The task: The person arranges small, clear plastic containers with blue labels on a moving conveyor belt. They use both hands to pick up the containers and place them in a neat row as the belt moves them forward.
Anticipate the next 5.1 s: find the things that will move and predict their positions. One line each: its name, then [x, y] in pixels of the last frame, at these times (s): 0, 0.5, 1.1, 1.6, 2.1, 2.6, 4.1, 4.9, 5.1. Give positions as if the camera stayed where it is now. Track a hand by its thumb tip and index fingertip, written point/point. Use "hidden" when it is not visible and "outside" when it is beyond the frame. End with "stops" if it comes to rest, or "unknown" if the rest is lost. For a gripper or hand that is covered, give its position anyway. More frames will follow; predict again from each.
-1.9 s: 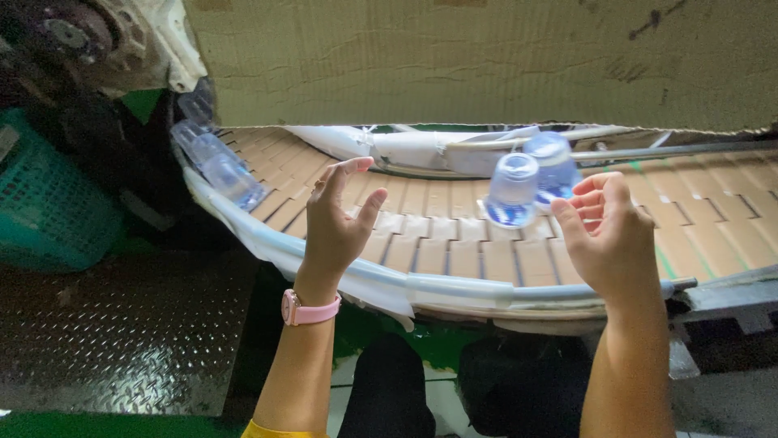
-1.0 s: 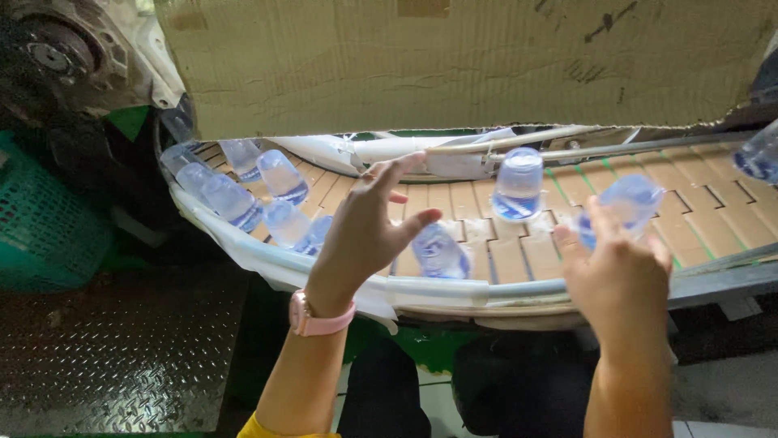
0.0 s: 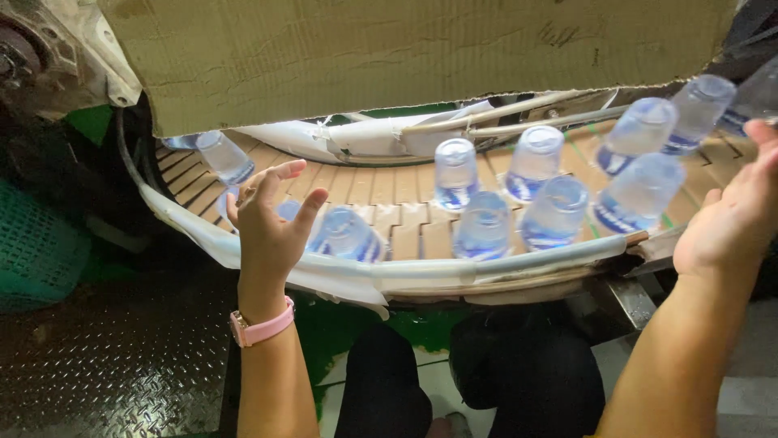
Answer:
clear cup with blue label: hidden hidden [312, 205] [314, 188] [494, 170] [494, 170] hidden hidden hidden
clear cup with blue label: hidden [259, 171] [259, 171] [612, 134] [627, 120] hidden hidden hidden hidden
clear cup with blue label: hidden hidden hidden [489, 236] [567, 181] [623, 130] hidden hidden hidden
clear cup with blue label: hidden hidden hidden hidden hidden hidden hidden [331, 213] [342, 201]
left hand: [323, 194]/[306, 172] [358, 224]/[326, 244] [319, 209]/[299, 179] [314, 205]/[281, 164] [308, 197]/[289, 178] [245, 201]/[229, 182] [288, 179]/[300, 174] [383, 230]/[349, 196] [368, 223]/[338, 179]
right hand: [763, 154]/[746, 131] [748, 142]/[759, 130] [716, 130]/[699, 109] [571, 165]/[578, 148] [556, 180]/[587, 164] [599, 159]/[618, 133] [696, 173]/[630, 205] [737, 144]/[763, 126] [734, 138]/[761, 127]

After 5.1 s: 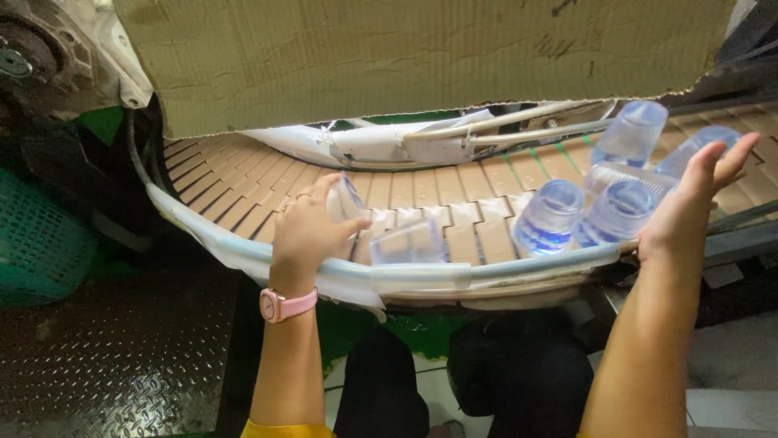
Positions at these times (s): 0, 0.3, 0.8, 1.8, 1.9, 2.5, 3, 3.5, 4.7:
clear cup with blue label: [346, 201] [364, 205] [342, 201] [474, 177] [474, 177] [474, 177] hidden hidden hidden
clear cup with blue label: [407, 243] [407, 243] [634, 150] [541, 151] [579, 142] hidden hidden hidden hidden
left hand: [371, 222]/[344, 179] [369, 217]/[354, 181] [347, 211]/[329, 166] [317, 197]/[295, 163] [278, 195]/[265, 170] [399, 209]/[377, 148] [324, 175]/[307, 160] [317, 177]/[306, 171] [371, 224]/[362, 205]
right hand: [729, 149]/[757, 140] [726, 151]/[715, 123] [609, 158]/[647, 124] [509, 182]/[528, 162] [499, 194]/[526, 165] [477, 242]/[491, 223] [541, 207]/[547, 204] [696, 162]/[661, 181] [589, 180]/[613, 147]

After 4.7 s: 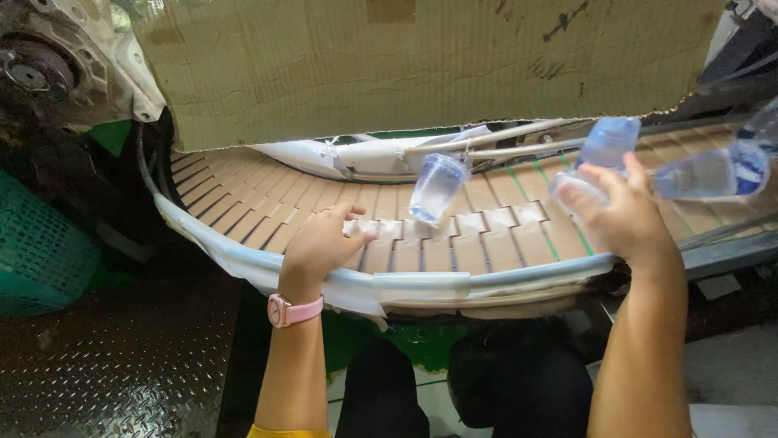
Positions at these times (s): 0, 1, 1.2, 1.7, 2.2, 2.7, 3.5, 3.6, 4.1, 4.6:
brown cardboard flap: [432, 66] [432, 66] [432, 66] [432, 66] [432, 66] [435, 15] [428, 16] [427, 19] [420, 46] [420, 46]
clear cup with blue label: hidden [411, 186] [425, 199] [495, 206] [557, 178] outside hidden hidden hidden hidden
clear cup with blue label: [577, 192] [504, 192] [501, 193] [587, 176] [587, 176] hidden hidden hidden hidden hidden
clear cup with blue label: hidden hidden hidden hidden hidden hidden hidden hidden [479, 239] [542, 201]
left hand: [374, 234]/[365, 216] [408, 208]/[419, 199] [418, 190]/[423, 177] [473, 221]/[477, 168] [398, 164]/[381, 103] [380, 82]/[353, 94] [263, 80]/[337, 36] [262, 83]/[340, 38] [315, 171]/[316, 144] [361, 226]/[349, 189]
right hand: [579, 193]/[601, 163] [502, 218]/[533, 228] [501, 212]/[536, 228] [484, 234]/[510, 180] [539, 188]/[598, 136] [514, 131]/[524, 88] [572, 77]/[541, 78] [572, 80]/[544, 87] [617, 153]/[662, 136] [513, 199]/[566, 160]

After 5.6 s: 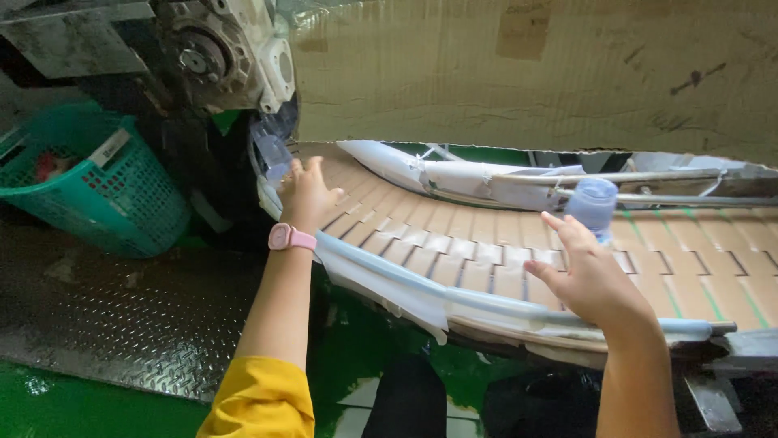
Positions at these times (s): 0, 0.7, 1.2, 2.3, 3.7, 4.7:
clear cup with blue label: hidden hidden hidden hidden [547, 250] [567, 233]
left hand: [342, 193]/[321, 161] [380, 228]/[353, 198] [471, 216]/[465, 174] [459, 217]/[429, 197] [542, 290]/[528, 224] [526, 265]/[514, 204]
right hand: [528, 265]/[540, 215] [588, 235]/[603, 209] [648, 257]/[658, 253] outside [548, 246]/[561, 214] [582, 233]/[592, 203]

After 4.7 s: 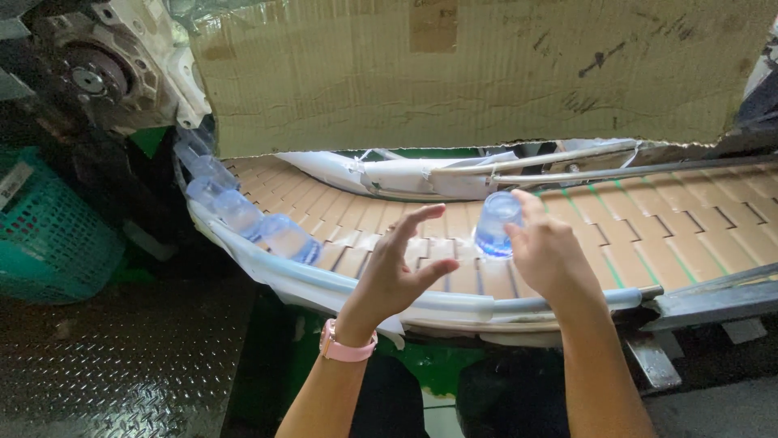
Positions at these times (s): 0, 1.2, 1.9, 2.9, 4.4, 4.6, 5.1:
clear cup with blue label: hidden hidden hidden [575, 204] [686, 193] hidden hidden
clear cup with blue label: hidden hidden hidden [336, 209] [463, 214] stops
left hand: [455, 268]/[438, 205] [353, 199]/[332, 182] [351, 205]/[339, 197] [380, 241]/[380, 214] [267, 229]/[248, 205] [334, 226]/[314, 218] [410, 241]/[404, 198]
right hand: [512, 222]/[518, 191] [646, 228]/[604, 267] [675, 174]/[709, 166] [530, 237]/[567, 176] [487, 246]/[483, 216] [486, 249]/[483, 225] [590, 248]/[605, 237]

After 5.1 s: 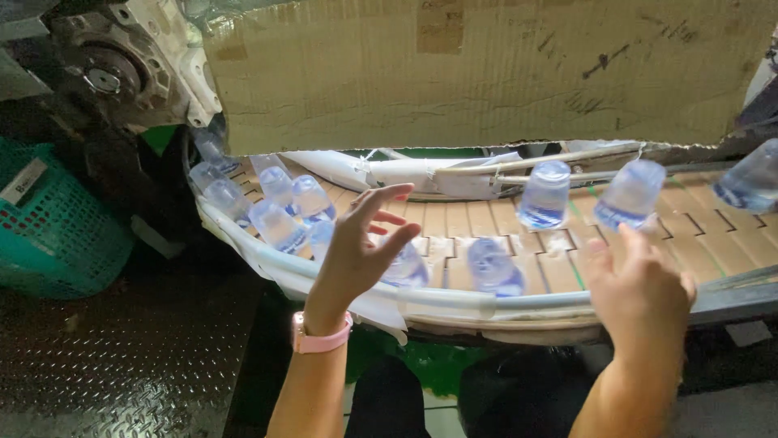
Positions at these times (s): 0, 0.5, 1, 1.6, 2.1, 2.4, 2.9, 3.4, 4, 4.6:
clear cup with blue label: hidden hidden hidden [391, 218] [399, 212] [419, 224] [428, 208] [497, 200] [497, 200] hidden
clear cup with blue label: hidden hidden hidden [471, 259] [603, 227] [595, 208] [527, 220] [527, 220] hidden hidden
clear cup with blue label: hidden hidden hidden hidden hidden hidden hidden [265, 220] [412, 221] [676, 180]
left hand: [416, 232]/[410, 192] [358, 204]/[350, 191] [367, 211]/[356, 202] [399, 246]/[397, 205] [395, 250]/[392, 211] [409, 251]/[430, 206] [432, 220]/[414, 192] [364, 221]/[336, 175] [409, 236]/[411, 187] [347, 203]/[365, 159]
right hand: [591, 244]/[607, 234] [699, 233]/[650, 252] outside [749, 204]/outside [592, 246]/[603, 213] [605, 210]/[639, 198] [543, 227]/[567, 195] [540, 236]/[538, 210] [515, 268]/[518, 255] [545, 268]/[535, 265]

